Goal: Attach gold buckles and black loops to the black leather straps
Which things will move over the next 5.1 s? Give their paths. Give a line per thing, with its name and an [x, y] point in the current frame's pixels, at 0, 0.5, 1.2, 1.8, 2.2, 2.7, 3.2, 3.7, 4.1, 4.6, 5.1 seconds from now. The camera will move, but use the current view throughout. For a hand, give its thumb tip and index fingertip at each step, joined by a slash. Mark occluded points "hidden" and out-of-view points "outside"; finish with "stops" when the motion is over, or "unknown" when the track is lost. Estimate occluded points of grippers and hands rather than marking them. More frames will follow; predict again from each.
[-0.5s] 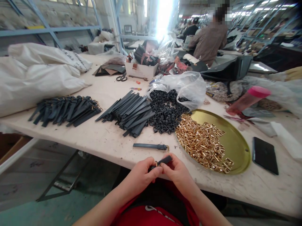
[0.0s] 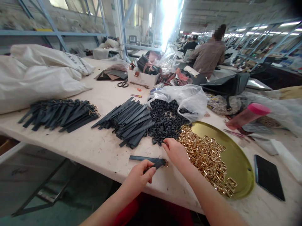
black leather strap: [155, 166] [155, 162] [161, 181] [156, 182] [156, 186] [159, 191] [161, 196] [158, 188] [144, 162] [137, 164] [137, 164]
gold buckle: hidden hidden hidden [158, 181] [158, 180] [174, 181] [172, 198] [171, 189] hidden hidden hidden
small black loop: [164, 144] [166, 154] [167, 175] [162, 178] [163, 184] [164, 188] [167, 196] [161, 187] [158, 161] hidden hidden
black leather strap: hidden hidden hidden hidden hidden hidden hidden hidden [142, 130] [157, 163] [143, 174]
left hand: [155, 170]/[155, 173] [155, 160]/[154, 166] [163, 179]/[163, 183] [157, 181]/[161, 173] [158, 183]/[156, 176] [162, 194]/[161, 189] [166, 204]/[164, 192] [160, 191]/[160, 199] [142, 136]/[141, 136] [149, 156]/[152, 154] [151, 155]/[153, 153]
right hand: [164, 145]/[164, 146] [166, 157]/[167, 153] [171, 174]/[170, 170] [163, 175]/[162, 175] [167, 178]/[162, 180] [168, 182]/[171, 188] [164, 197]/[163, 197] [164, 184]/[159, 179] [160, 166]/[160, 158] [175, 168]/[167, 164] [155, 163]/[155, 171]

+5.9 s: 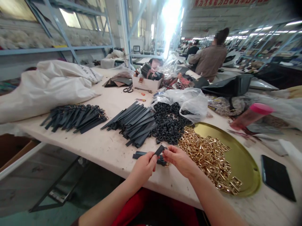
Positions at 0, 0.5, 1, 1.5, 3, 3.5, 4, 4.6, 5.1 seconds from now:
black leather strap: [155, 156] [160, 163] [159, 162] [158, 172] [157, 157] [151, 166] [156, 163] [156, 171] [159, 172]
small black loop: [166, 149] [170, 156] [166, 156] [163, 170] hidden hidden hidden hidden hidden
gold buckle: hidden hidden hidden hidden [166, 155] [163, 156] [166, 159] [162, 169] [164, 169]
left hand: [156, 155]/[158, 163] [158, 164]/[160, 172] [158, 163]/[160, 171] [160, 173]/[160, 180] [163, 160]/[160, 164] [162, 156]/[158, 160] [160, 164]/[160, 171] [164, 172]/[162, 178] [163, 175]/[162, 180]
right hand: [164, 150]/[166, 152] [171, 158]/[169, 152] [169, 157]/[168, 156] [165, 170]/[164, 166] [169, 161]/[168, 164] [164, 158]/[166, 164] [168, 157]/[166, 161] [167, 168]/[166, 169] [166, 170]/[165, 169]

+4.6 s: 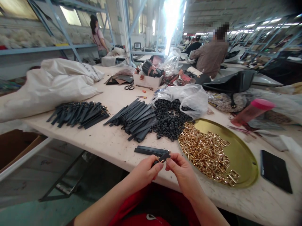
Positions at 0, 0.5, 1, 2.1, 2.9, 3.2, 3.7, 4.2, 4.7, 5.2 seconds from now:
black leather strap: [156, 162] [159, 163] [160, 162] [157, 151] [156, 153] [157, 162] [159, 164] [156, 162] [159, 169] [163, 179]
gold buckle: [161, 160] [163, 160] [159, 163] [155, 153] hidden hidden hidden [157, 160] [167, 169] [176, 179]
small black loop: hidden hidden hidden hidden [163, 150] [163, 159] [163, 163] [161, 162] [165, 170] [166, 179]
left hand: [163, 163]/[162, 169] [163, 166]/[162, 170] [161, 164]/[160, 171] [159, 155]/[155, 156] [158, 154]/[157, 161] [161, 162]/[160, 169] [160, 164]/[161, 165] [158, 164]/[159, 159] [163, 171]/[161, 172] [168, 186]/[170, 177]
right hand: [166, 159]/[166, 160] [165, 161]/[165, 160] [164, 160]/[162, 162] [159, 152]/[160, 157] [162, 148]/[159, 153] [164, 157]/[159, 158] [163, 161]/[165, 165] [170, 155]/[162, 164] [168, 170]/[168, 171] [169, 177]/[167, 177]

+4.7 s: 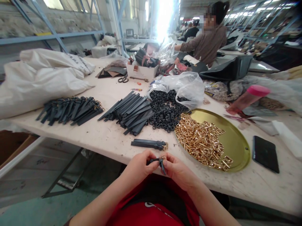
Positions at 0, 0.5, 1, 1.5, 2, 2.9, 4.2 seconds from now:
black leather strap: [154, 161] [159, 170] [159, 172] [159, 159] [144, 145] [151, 148] [151, 148]
gold buckle: [163, 160] [172, 169] [172, 172] [172, 160] [168, 156] [163, 149] [163, 149]
small black loop: [160, 161] [162, 169] [162, 172] [163, 159] [157, 147] [159, 149] [159, 149]
black leather strap: hidden hidden hidden hidden [143, 115] [149, 156] [143, 149]
left hand: [158, 162]/[156, 163] [163, 176]/[165, 167] [161, 178]/[164, 177] [162, 161]/[160, 169] [141, 119]/[141, 121] [139, 153]/[140, 155] [151, 140]/[151, 144]
right hand: [163, 161]/[163, 162] [164, 167]/[163, 167] [165, 170]/[163, 171] [165, 156]/[160, 155] [160, 139]/[158, 137] [163, 157]/[162, 160] [165, 135]/[165, 137]

